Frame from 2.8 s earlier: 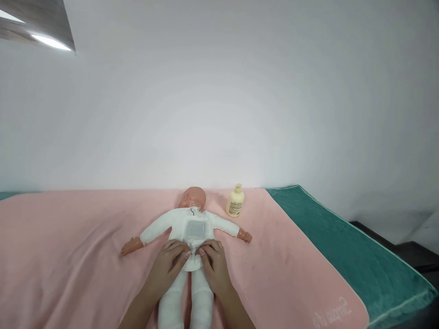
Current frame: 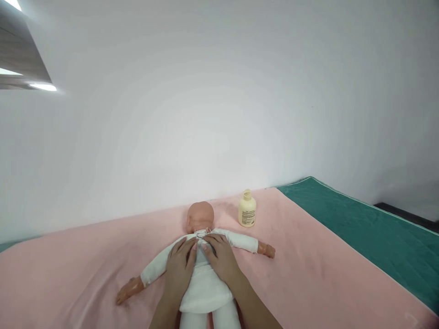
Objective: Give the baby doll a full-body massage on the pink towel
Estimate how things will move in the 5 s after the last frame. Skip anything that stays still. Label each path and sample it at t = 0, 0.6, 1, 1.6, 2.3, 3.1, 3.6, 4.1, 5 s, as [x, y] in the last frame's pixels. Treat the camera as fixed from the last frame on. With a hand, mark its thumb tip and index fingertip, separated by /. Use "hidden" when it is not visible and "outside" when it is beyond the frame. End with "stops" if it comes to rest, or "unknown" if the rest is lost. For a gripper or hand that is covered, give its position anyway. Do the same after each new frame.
left hand: [195, 247]/[199, 238] [183, 244]/[191, 245] [195, 286]/[198, 301] [200, 282]/[200, 290] [193, 262]/[200, 274] [198, 257]/[202, 270] [196, 249]/[200, 244] [196, 252]/[199, 239] [199, 251]/[198, 239]
right hand: [204, 243]/[201, 238] [219, 240]/[209, 239] [222, 277]/[210, 286] [218, 276]/[209, 291] [224, 265]/[211, 272] [216, 258]/[211, 268] [206, 239]/[205, 244] [207, 244]/[203, 241] [207, 243]/[202, 239]

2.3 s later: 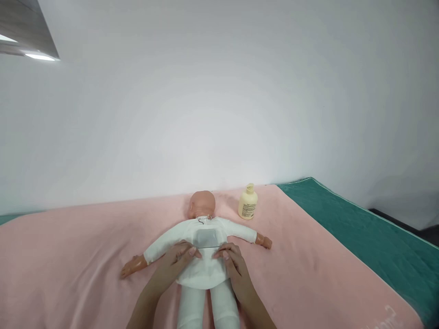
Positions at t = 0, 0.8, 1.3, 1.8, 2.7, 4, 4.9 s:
left hand: [196, 246]/[202, 258] [201, 242]/[203, 254] [198, 235]/[202, 231] [198, 238]/[201, 226] [201, 237]/[200, 227] [202, 265]/[204, 273] [205, 253]/[206, 264]
right hand: [225, 251]/[212, 257] [218, 245]/[212, 254] [209, 227]/[207, 232] [209, 231]/[205, 228] [209, 230]/[204, 226] [215, 261]/[210, 272] [218, 248]/[211, 258]

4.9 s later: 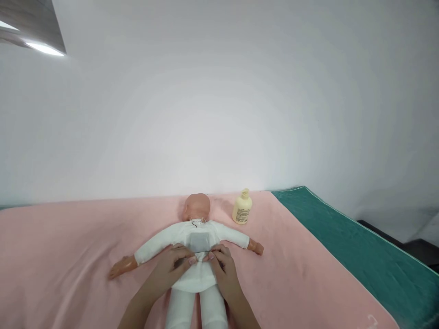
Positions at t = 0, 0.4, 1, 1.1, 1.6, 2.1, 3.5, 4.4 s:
left hand: [197, 255]/[197, 266] [194, 252]/[197, 259] [190, 228]/[193, 232] [194, 226]/[196, 232] [193, 231]/[197, 231] [194, 231]/[196, 232] [182, 301]/[194, 275] [186, 282]/[197, 270]
right hand: [210, 251]/[202, 261] [214, 250]/[205, 254] [213, 222]/[206, 232] [208, 221]/[202, 232] [204, 230]/[199, 233] [201, 232]/[198, 234] [206, 268]/[200, 280] [208, 258]/[201, 268]

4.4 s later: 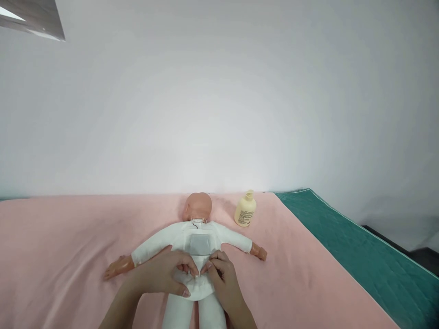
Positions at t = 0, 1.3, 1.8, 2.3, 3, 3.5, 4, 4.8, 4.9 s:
left hand: [185, 289]/[197, 276] [194, 241]/[190, 253] [194, 233]/[195, 238] [194, 234]/[197, 233] [195, 235]/[196, 228] [191, 230]/[193, 224] [198, 285]/[206, 281] [191, 276]/[200, 274] [191, 276]/[199, 275]
right hand: [209, 263]/[202, 274] [209, 246]/[204, 255] [203, 231]/[200, 238] [203, 234]/[199, 232] [201, 233]/[197, 229] [215, 232]/[209, 227] [211, 269]/[206, 287] [210, 265]/[203, 278] [210, 264]/[202, 276]

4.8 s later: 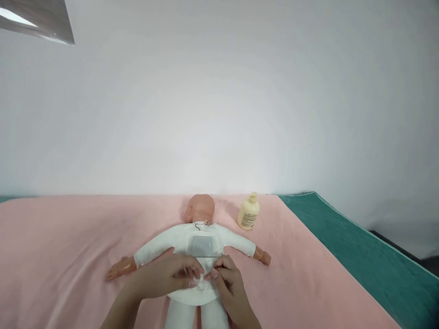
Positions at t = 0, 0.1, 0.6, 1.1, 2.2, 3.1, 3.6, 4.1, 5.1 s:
left hand: [194, 280]/[203, 279] [194, 280]/[202, 279] [196, 269]/[204, 269] [197, 259]/[201, 266] [196, 235]/[200, 237] [196, 235]/[200, 232] [197, 235]/[200, 233] [197, 236]/[201, 231] [174, 325]/[202, 302]
right hand: [213, 269]/[206, 282] [213, 267]/[205, 280] [219, 260]/[207, 266] [216, 260]/[208, 261] [207, 231]/[202, 239] [208, 233]/[202, 234] [207, 234]/[200, 233] [205, 234]/[200, 230] [211, 290]/[204, 298]

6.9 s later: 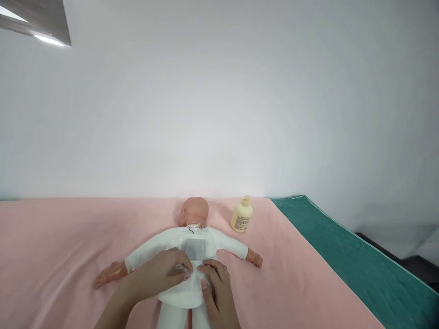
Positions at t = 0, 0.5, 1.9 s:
left hand: [186, 271]/[195, 272] [193, 255]/[191, 267] [193, 242]/[193, 237]
right hand: [204, 279]/[198, 270] [207, 264]/[199, 264] [199, 237]/[194, 237]

